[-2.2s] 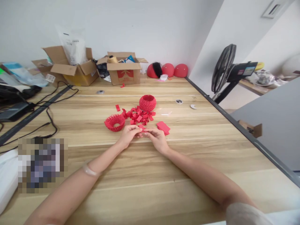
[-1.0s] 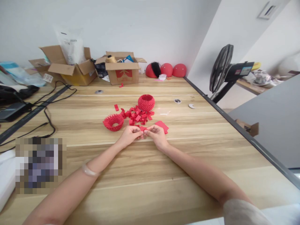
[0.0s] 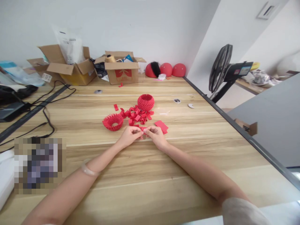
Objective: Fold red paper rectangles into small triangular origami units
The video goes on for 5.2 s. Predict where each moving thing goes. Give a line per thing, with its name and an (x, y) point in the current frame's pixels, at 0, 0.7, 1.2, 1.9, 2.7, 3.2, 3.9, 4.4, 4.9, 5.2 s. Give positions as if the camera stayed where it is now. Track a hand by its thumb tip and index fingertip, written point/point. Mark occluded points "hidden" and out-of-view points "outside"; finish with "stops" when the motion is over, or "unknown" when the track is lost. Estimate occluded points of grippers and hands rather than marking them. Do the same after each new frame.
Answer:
left hand: (145, 133)/(143, 137) (143, 129)/(142, 131) (142, 130)/(142, 131) (144, 130)/(143, 128) (144, 129)/(142, 131) (143, 129)/(143, 130) (143, 129)/(142, 131) (144, 130)/(141, 129) stops

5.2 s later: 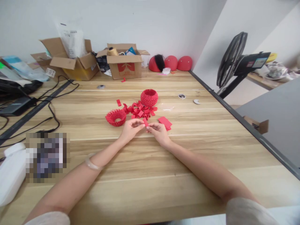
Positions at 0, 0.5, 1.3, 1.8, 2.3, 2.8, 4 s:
left hand: (146, 125)/(144, 124) (146, 125)/(145, 123) (147, 127)/(146, 126) (147, 128)/(146, 128) (147, 127)/(146, 125) (147, 127)/(146, 124) (148, 130)/(148, 129)

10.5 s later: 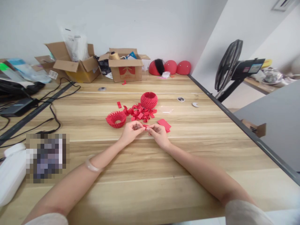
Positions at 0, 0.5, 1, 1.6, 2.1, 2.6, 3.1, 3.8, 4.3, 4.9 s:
left hand: (147, 128)/(143, 129) (146, 128)/(144, 128) (147, 130)/(146, 128) (146, 127)/(144, 126) (146, 128)/(144, 127) (145, 126)/(144, 123) (146, 127)/(146, 125) (134, 117)/(132, 117) (143, 129)/(145, 129) (143, 130)/(145, 131)

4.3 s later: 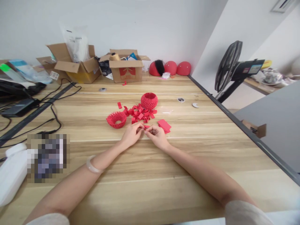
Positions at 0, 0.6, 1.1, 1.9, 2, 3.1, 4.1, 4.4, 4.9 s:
left hand: (143, 129)/(145, 130) (143, 130)/(145, 132) (141, 123)/(140, 122) (144, 125)/(143, 123) (144, 125)/(144, 123) (145, 126)/(145, 125) stops
right hand: (144, 132)/(146, 134) (149, 134)/(143, 128) (151, 128)/(147, 125) (149, 127)/(147, 126) (149, 127)/(147, 126) (151, 129)/(149, 130) stops

